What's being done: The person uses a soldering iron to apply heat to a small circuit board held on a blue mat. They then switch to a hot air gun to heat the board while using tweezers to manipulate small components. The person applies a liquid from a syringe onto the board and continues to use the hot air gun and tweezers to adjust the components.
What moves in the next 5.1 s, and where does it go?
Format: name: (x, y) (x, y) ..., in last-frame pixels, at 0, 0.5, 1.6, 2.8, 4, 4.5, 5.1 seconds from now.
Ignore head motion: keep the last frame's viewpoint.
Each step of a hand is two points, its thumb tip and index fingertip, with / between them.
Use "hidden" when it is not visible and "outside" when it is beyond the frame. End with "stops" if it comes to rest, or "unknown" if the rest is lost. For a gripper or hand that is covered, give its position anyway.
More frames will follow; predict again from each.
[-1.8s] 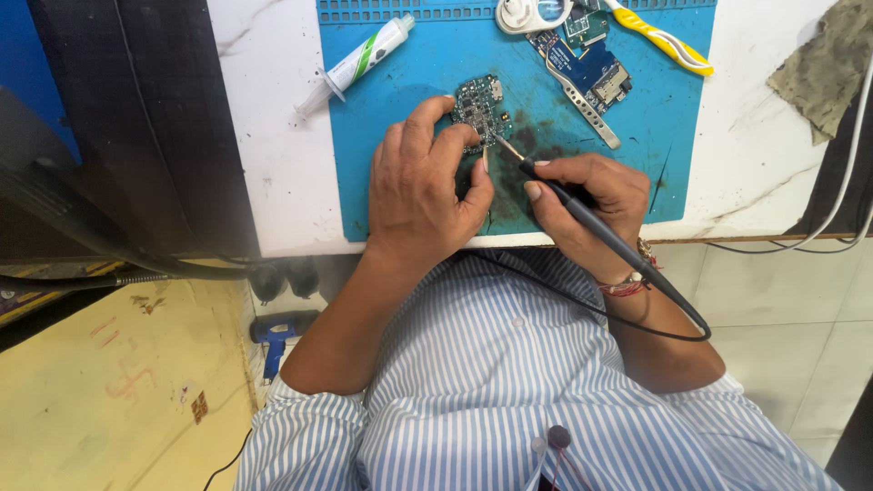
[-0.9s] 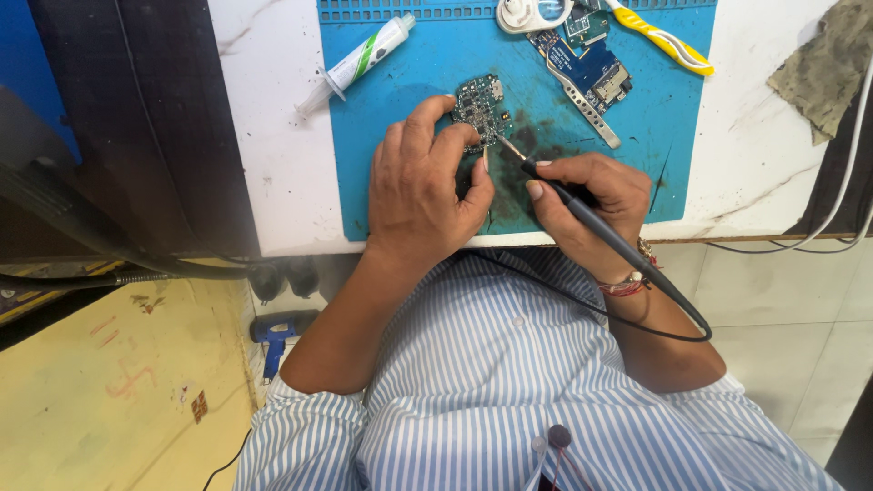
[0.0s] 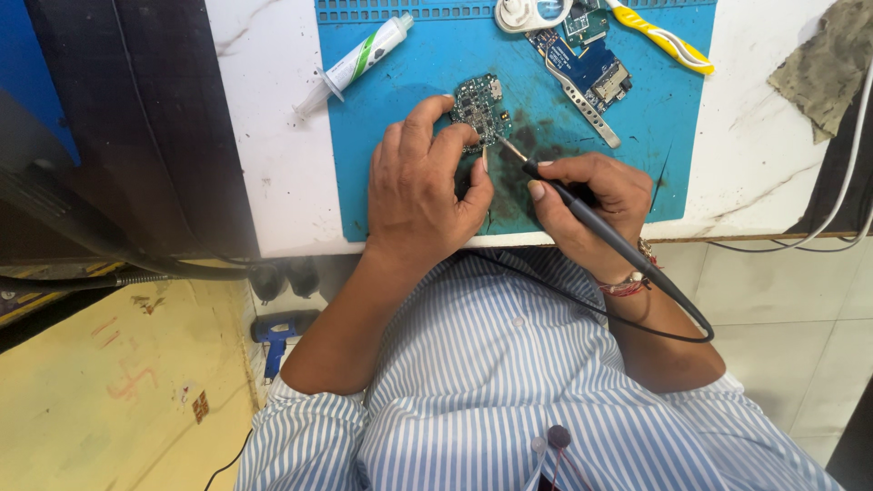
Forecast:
small green circuit board: (479, 110) (480, 111) (480, 112) (492, 126) stops
left hand: (478, 167)/(467, 136) (479, 167)/(469, 138) (479, 167)/(469, 139) (465, 175)/(477, 135) (490, 180)/(470, 127) stops

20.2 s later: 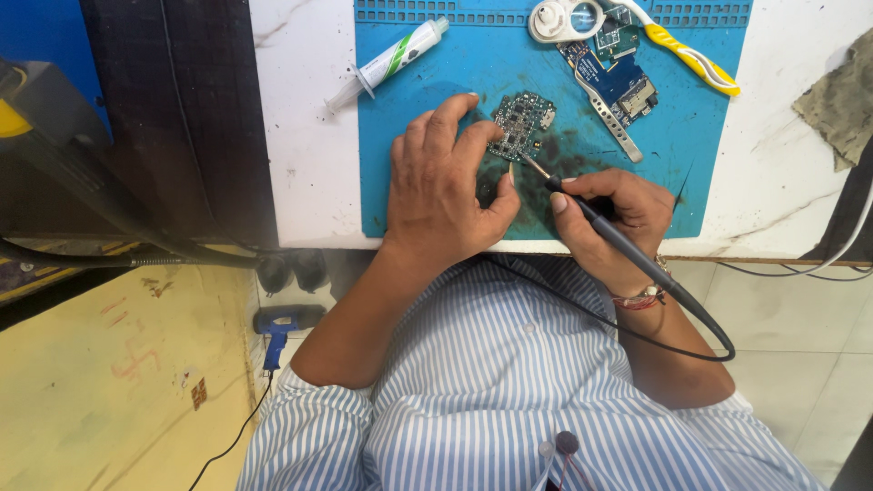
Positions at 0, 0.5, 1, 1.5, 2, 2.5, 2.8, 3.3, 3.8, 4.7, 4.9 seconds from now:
black soldering iron: (617, 239) (615, 237) (586, 245) (569, 254) (569, 255) (570, 256) (570, 254) (648, 225) (700, 199) (623, 238) (625, 239)
left hand: (506, 181)/(492, 132) (506, 181)/(492, 132) (505, 180)/(493, 131) (505, 179)/(493, 130) (504, 178)/(493, 132) (505, 179)/(494, 131) (505, 177)/(493, 130) (504, 178)/(507, 93) (510, 176)/(515, 97) stops
right hand: (561, 193)/(572, 185) (560, 191)/(571, 183) (545, 208)/(555, 198) (539, 227)/(535, 209) (540, 224)/(534, 208) (543, 223)/(536, 207) (543, 222)/(536, 206) (611, 190)/(616, 178) (709, 174)/(677, 172) (568, 193)/(582, 187) (569, 191)/(582, 187)

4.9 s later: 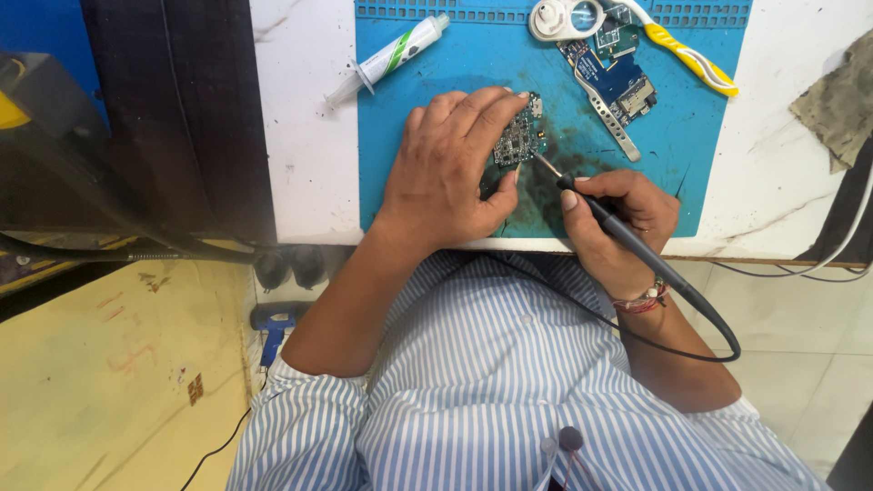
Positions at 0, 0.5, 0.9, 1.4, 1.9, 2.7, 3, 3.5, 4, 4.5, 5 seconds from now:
left hand: (510, 179)/(519, 95) (510, 178)/(518, 95) (512, 177)/(518, 97) (510, 177)/(518, 100) (511, 177)/(519, 99) (511, 177)/(518, 100) (511, 178)/(518, 101) (511, 178)/(518, 101) (512, 178)/(519, 101) (507, 185)/(521, 104) (516, 181)/(519, 127)
right hand: (571, 190)/(584, 185) (571, 190)/(584, 187) (572, 187)/(584, 182) (572, 187)/(585, 180) (573, 187)/(585, 180) (573, 189)/(586, 185) (572, 189)/(585, 185) (572, 192)/(585, 190) (574, 194)/(585, 191) (591, 189)/(603, 182) (582, 195)/(597, 191)

